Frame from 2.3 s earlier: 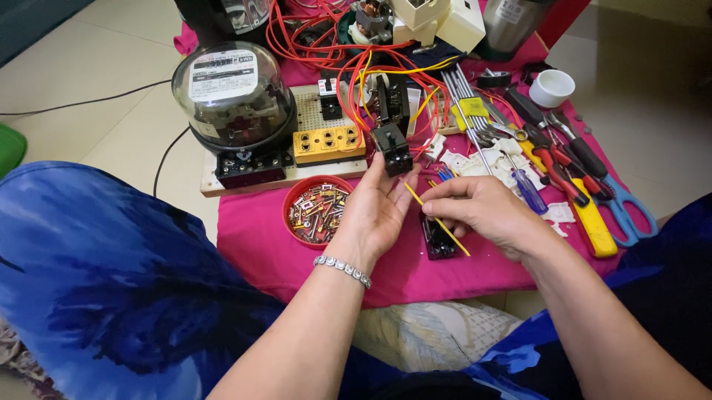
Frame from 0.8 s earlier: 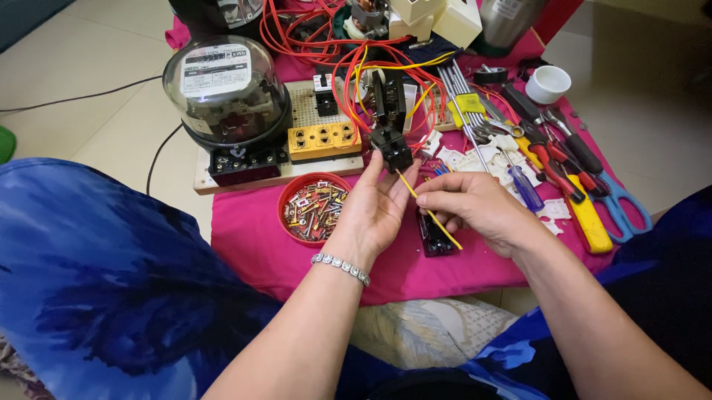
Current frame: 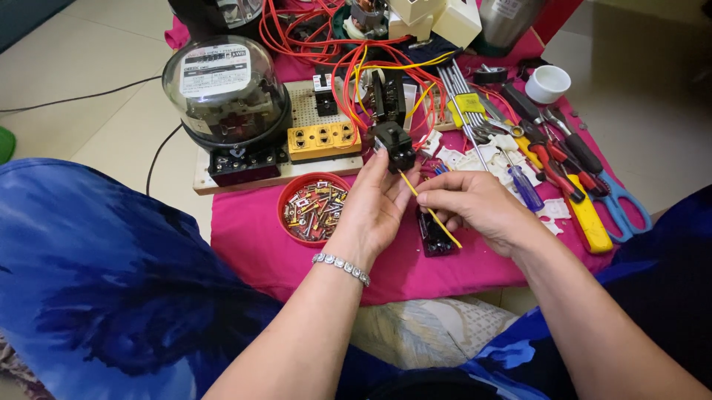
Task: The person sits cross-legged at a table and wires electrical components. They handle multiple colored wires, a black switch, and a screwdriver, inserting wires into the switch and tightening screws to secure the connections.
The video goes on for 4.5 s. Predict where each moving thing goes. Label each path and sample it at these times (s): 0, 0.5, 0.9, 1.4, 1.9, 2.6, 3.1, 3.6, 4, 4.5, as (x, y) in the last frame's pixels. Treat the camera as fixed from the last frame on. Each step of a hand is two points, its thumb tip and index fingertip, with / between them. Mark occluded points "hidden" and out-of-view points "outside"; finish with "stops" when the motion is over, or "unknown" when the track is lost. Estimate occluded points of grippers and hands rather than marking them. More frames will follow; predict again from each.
black switch with white label: (394, 146) (395, 139) (390, 137) (402, 137) (407, 137) (404, 137) (389, 135) (379, 143) stops
black socket block: (436, 234) (436, 234) (436, 234) (436, 234) (436, 234) (436, 234) (436, 234) (431, 226) (427, 181) (422, 189)
short yellow wire: (429, 210) (431, 207) (432, 209) (430, 206) (425, 210) (420, 207) (405, 207) (381, 213) stops
left hand: (379, 146)/(382, 149) (385, 143)/(382, 139) (390, 148)/(384, 143) (392, 145)/(398, 145) (395, 149)/(401, 148) (394, 152)/(391, 148) (383, 149)/(381, 145) (372, 153)/(367, 151) stops
right hand: (419, 199)/(419, 192) (423, 195)/(418, 187) (424, 194)/(417, 188) (421, 193)/(419, 185) (418, 195)/(416, 186) (413, 195)/(421, 190) (439, 185)/(445, 184) (412, 243)/(436, 194) (412, 198)/(432, 162) (485, 191)/(487, 189)

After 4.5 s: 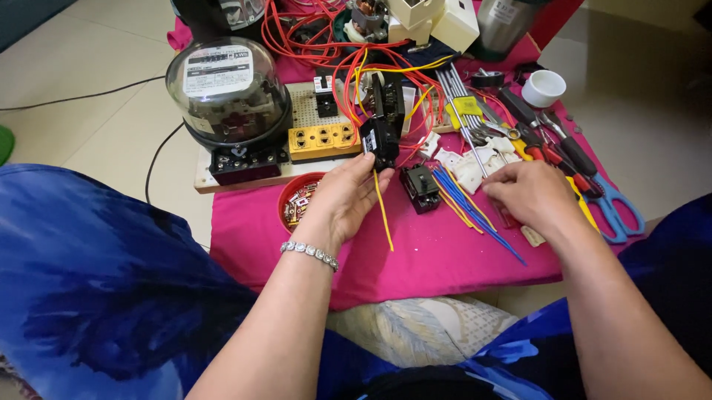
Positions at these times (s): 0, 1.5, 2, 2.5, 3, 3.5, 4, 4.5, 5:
black switch with white label: (379, 142) (407, 152) (387, 157) (395, 174) (392, 168) (396, 189) stops
black socket block: (419, 188) (419, 188) (429, 176) (459, 157) (428, 173) (423, 166) (419, 169) (414, 168) (421, 167)
short yellow wire: (383, 210) (403, 222) (394, 223) (378, 239) (366, 234) (355, 249) (352, 249) (349, 249) (345, 250)
left hand: (369, 152)/(369, 151) (398, 163)/(396, 159) (382, 168)/(374, 165) (388, 186)/(379, 176) (383, 179)/(375, 171) (383, 198)/(377, 189) (385, 203)/(383, 192) (380, 199)/(379, 193) (368, 204)/(380, 191)
right hand: (485, 192)/(488, 190) (448, 193)/(454, 189) (418, 194)/(441, 182) (447, 174)/(475, 162) (417, 189)/(440, 174) (413, 180)/(438, 167) (411, 190)/(428, 156) (394, 206)/(419, 158) (395, 212)/(406, 172)

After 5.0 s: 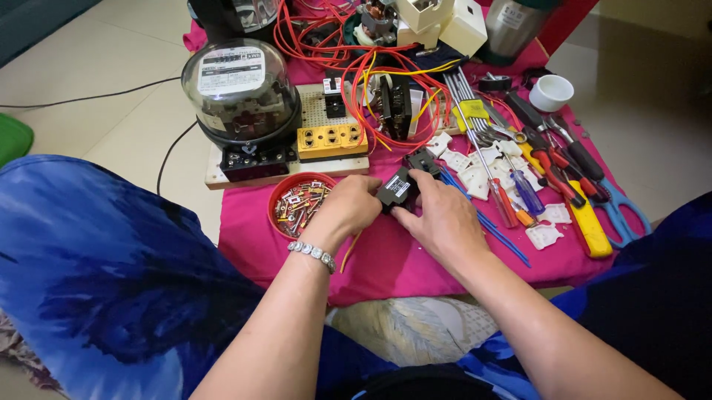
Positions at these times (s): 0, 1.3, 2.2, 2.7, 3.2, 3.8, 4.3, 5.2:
black switch with white label: (397, 190) (395, 189) (399, 183) (395, 185) (378, 177) (378, 169) stops
long red-handled screwdriver: (485, 168) (485, 168) (485, 168) (486, 168) (452, 177) (442, 233) stops
left hand: (374, 204)/(386, 192) (373, 200)/(388, 179) (373, 193)/(386, 180) (368, 191)/(385, 183) (348, 180)/(364, 171) (351, 171)/(360, 165) stops
right hand: (400, 213)/(412, 174) (402, 214)/(407, 177) (412, 197)/(418, 170) (485, 185)/(493, 178) (476, 206)/(464, 205) (456, 254)/(447, 240) (454, 250)/(443, 238) (456, 234)/(442, 230)

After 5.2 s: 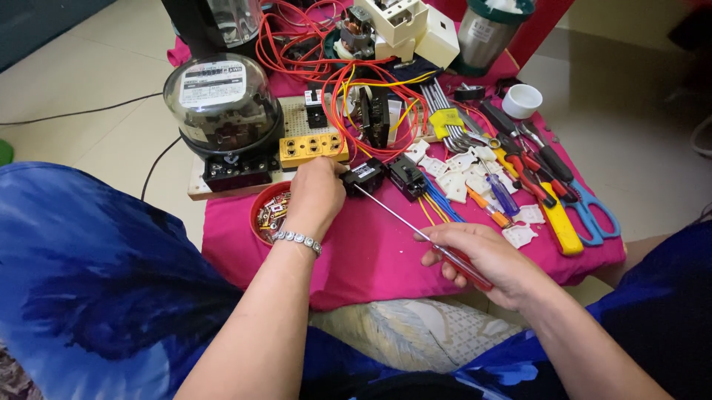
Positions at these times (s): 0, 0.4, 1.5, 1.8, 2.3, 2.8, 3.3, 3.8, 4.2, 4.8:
long red-handled screwdriver: (421, 234) (421, 233) (414, 250) (412, 250) (416, 244) (418, 240) (419, 237) (413, 240) stops
right hand: (433, 234)/(422, 231) (433, 235)/(422, 231) (424, 251)/(410, 260) (425, 251)/(407, 261) (429, 253)/(417, 252) (430, 253)/(425, 252) (433, 247)/(425, 251) (428, 250)/(419, 253) (419, 259)/(417, 257) (416, 260)/(411, 250)

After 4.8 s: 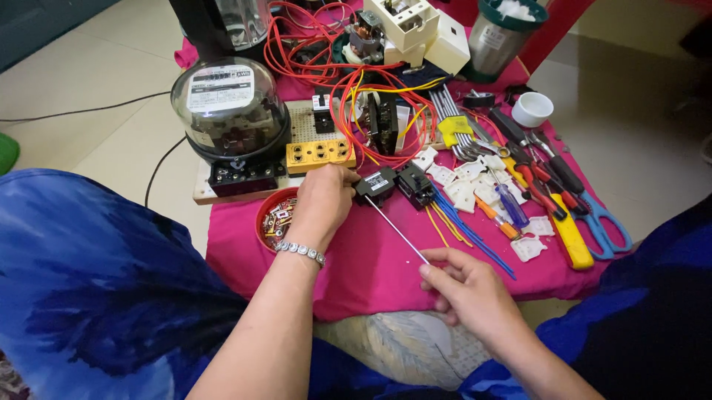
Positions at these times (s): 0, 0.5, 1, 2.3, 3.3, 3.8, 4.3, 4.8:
black switch with white label: (376, 186) (377, 185) (376, 185) (375, 186) (375, 187) (375, 186) (374, 180) (423, 200)
long red-handled screwdriver: (421, 256) (422, 258) (421, 257) (420, 254) (421, 255) (422, 254) (453, 196) (458, 178)
left hand: (346, 193)/(356, 179) (347, 193)/(357, 180) (348, 193)/(356, 180) (347, 193)/(354, 180) (346, 192)/(357, 182) (343, 192)/(355, 181) (346, 180)/(356, 167) (391, 208)/(399, 193)
right hand: (426, 272)/(420, 261) (437, 256)/(414, 261) (433, 263)/(414, 256) (426, 272)/(416, 252) (430, 265)/(411, 251) (438, 259)/(414, 250) (434, 216)/(442, 219) (442, 181)/(440, 175)

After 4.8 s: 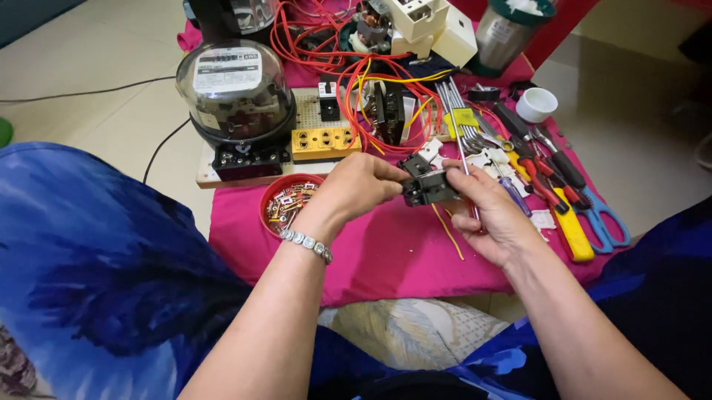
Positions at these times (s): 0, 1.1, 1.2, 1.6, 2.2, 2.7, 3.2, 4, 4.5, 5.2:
black switch with white label: (429, 188) (453, 172) (473, 163) (511, 161) (507, 166) (480, 164) (469, 169) (468, 172) (465, 172) (449, 175)
short yellow wire: hidden (391, 159) (416, 141) (454, 125) (450, 130) (423, 138) (409, 147) (406, 153) (404, 156) (387, 166)
long red-handled screwdriver: (465, 167) (490, 160) (508, 146) (544, 173) (543, 173) (511, 168) (498, 170) (499, 169) (495, 171) (484, 167)
short yellow wire: (447, 229) (447, 229) (447, 229) (453, 230) (435, 217) (413, 186) (411, 180) (401, 181) (401, 170) (382, 178)
left hand: (397, 194)/(405, 180) (417, 200)/(419, 191) (412, 204)/(415, 193) (447, 232)/(453, 225) (427, 231)/(426, 222) (404, 194)/(406, 192) (405, 184)/(406, 185) (401, 184)/(394, 166) (406, 165)/(398, 161) (418, 181)/(414, 181)
right hand: (449, 169)/(447, 163) (483, 154)/(484, 166) (506, 153)/(503, 168) (544, 149)/(534, 167) (540, 149)/(526, 167) (511, 152)/(498, 166) (499, 152)/(486, 165) (495, 153)/(484, 167) (492, 154)/(481, 169) (474, 158)/(471, 171)

